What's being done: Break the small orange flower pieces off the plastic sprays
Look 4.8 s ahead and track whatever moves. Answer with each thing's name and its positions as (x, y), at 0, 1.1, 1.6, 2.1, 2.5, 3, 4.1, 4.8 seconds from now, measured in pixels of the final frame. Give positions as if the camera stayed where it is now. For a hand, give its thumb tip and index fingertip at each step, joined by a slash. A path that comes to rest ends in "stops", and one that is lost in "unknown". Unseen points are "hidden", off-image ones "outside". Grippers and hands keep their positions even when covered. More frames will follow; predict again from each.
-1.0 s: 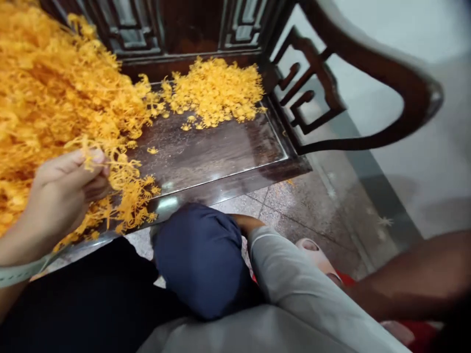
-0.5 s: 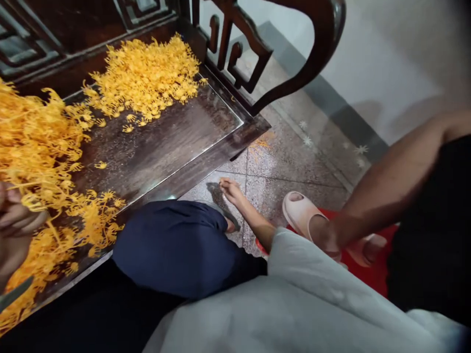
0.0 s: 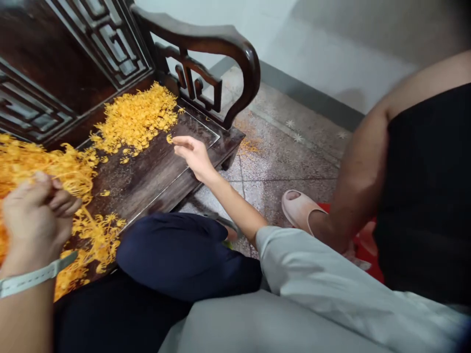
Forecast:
orange plastic flower spray: hidden (52, 232) (63, 219) (59, 213) (72, 199) (104, 184) (82, 174) (75, 200)

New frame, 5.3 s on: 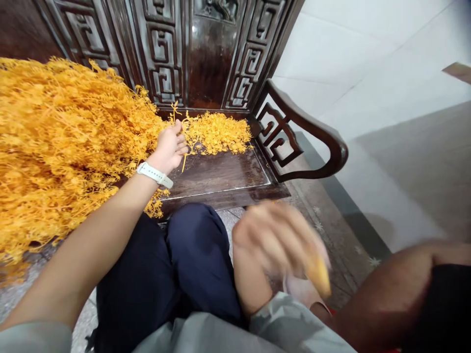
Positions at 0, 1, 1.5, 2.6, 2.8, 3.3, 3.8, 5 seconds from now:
orange plastic flower spray: (183, 132) (225, 163) (182, 134) (199, 154) (197, 151) (193, 138) (205, 152) (221, 158)
left hand: (185, 116)/(176, 130) (228, 151)/(223, 155) (185, 114)/(181, 125) (202, 137)/(201, 141) (203, 136)/(201, 139) (197, 127)/(188, 129) (209, 132)/(215, 138) (221, 172)/(230, 145)
right hand: (221, 305)/(208, 272) (221, 178)/(220, 191) outside (225, 190)/(232, 176) (218, 191)/(237, 170) (213, 193)/(237, 172) (223, 181)/(223, 176) (224, 179)/(218, 185)

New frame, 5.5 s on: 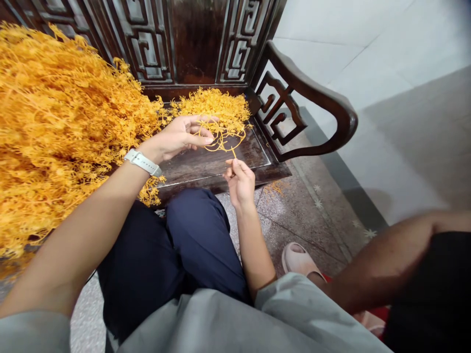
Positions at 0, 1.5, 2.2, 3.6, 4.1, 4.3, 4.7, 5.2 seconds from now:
orange plastic flower spray: (223, 139) (362, 184) (351, 174) hidden hidden hidden hidden hidden
orange plastic flower spray: (150, 191) (150, 191) (150, 191) (164, 165) (166, 146) (167, 149) (157, 161) (158, 177)
left hand: (212, 145)/(218, 123) (179, 166)/(174, 157) (160, 152)/(167, 151) (172, 151)/(169, 145) (158, 127)/(158, 122) (162, 124)/(162, 116) (165, 124)/(162, 118) (152, 164)/(158, 153)
right hand: (234, 158)/(228, 162) (349, 192)/(333, 198) (334, 185)/(324, 192) (322, 181)/(317, 185) (238, 170)/(238, 164) (188, 161)/(200, 130) (183, 146)/(184, 151) (173, 168)/(180, 166)

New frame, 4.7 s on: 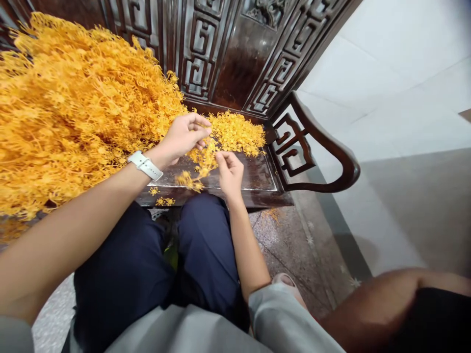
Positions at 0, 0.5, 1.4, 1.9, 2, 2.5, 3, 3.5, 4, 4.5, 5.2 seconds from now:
orange plastic flower spray: (202, 161) (183, 177) (237, 174) (239, 178) (239, 177) (243, 163) (249, 183) (261, 184) (247, 180) (242, 187) (241, 178)
left hand: (209, 132)/(208, 127) (176, 162)/(182, 154) (191, 152)/(185, 155) (223, 176)/(218, 175) (221, 170)/(216, 168) (197, 127)/(188, 125) (196, 142)/(195, 138) (238, 196)/(227, 192) (228, 180)/(213, 183) (225, 191)/(207, 194) (217, 177)/(197, 177)
right hand: (218, 153)/(215, 158) (196, 171)/(200, 170) (244, 181)/(248, 179) (225, 177)/(230, 174) (227, 178)/(229, 172) (245, 173)/(238, 180) (258, 170)/(233, 167) (270, 170)/(266, 162) (254, 170)/(253, 172) (260, 170)/(262, 179) (290, 171)/(289, 183)

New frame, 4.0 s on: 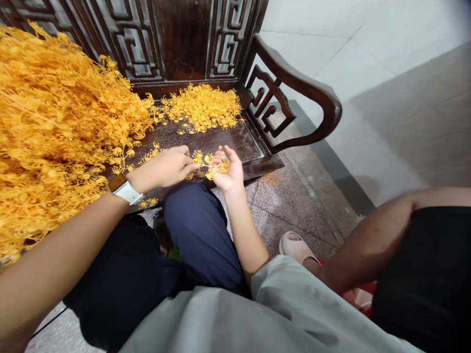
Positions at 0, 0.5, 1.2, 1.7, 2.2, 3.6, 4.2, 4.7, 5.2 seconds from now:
orange plastic flower spray: (199, 164) (199, 170) (185, 165) (168, 148) (168, 145) (175, 149) (179, 150) (179, 153) (159, 143)
left hand: (198, 166)/(187, 172) (197, 178)/(180, 187) (184, 166)/(163, 173) (169, 153)/(150, 160) (170, 150)/(155, 158) (173, 159)/(164, 165) (176, 160)/(166, 167) (168, 153)/(157, 159) (161, 143)/(154, 153)
right hand: (224, 146)/(224, 149) (232, 144)/(236, 153) (261, 136)/(265, 148) (208, 197)/(200, 191) (217, 128)/(219, 129) (184, 149)/(189, 143) (203, 140)/(203, 143) (227, 183)/(233, 190) (214, 208)/(215, 210)

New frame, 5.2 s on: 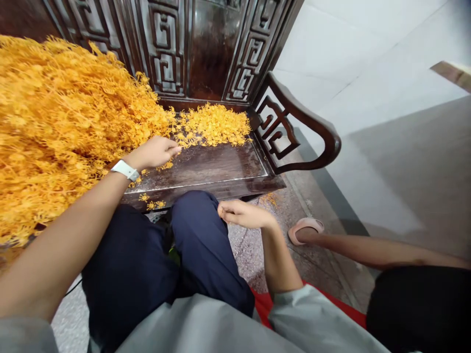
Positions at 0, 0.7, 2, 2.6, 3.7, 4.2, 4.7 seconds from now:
orange plastic flower spray: (177, 149) (182, 152) (215, 174) (220, 175) (221, 174) (218, 173) (218, 193)
left hand: (179, 150)/(170, 158) (179, 156)/(169, 164) (206, 168)/(204, 174) (209, 167)/(207, 169) (214, 170)/(211, 170) (202, 174)/(206, 176) (199, 198)/(204, 205)
right hand: (220, 216)/(221, 217) (233, 139)/(233, 139) (226, 174)/(223, 180) (234, 176)/(231, 178) (234, 175)/(233, 176) (242, 173)/(244, 175) (243, 186)/(254, 200)

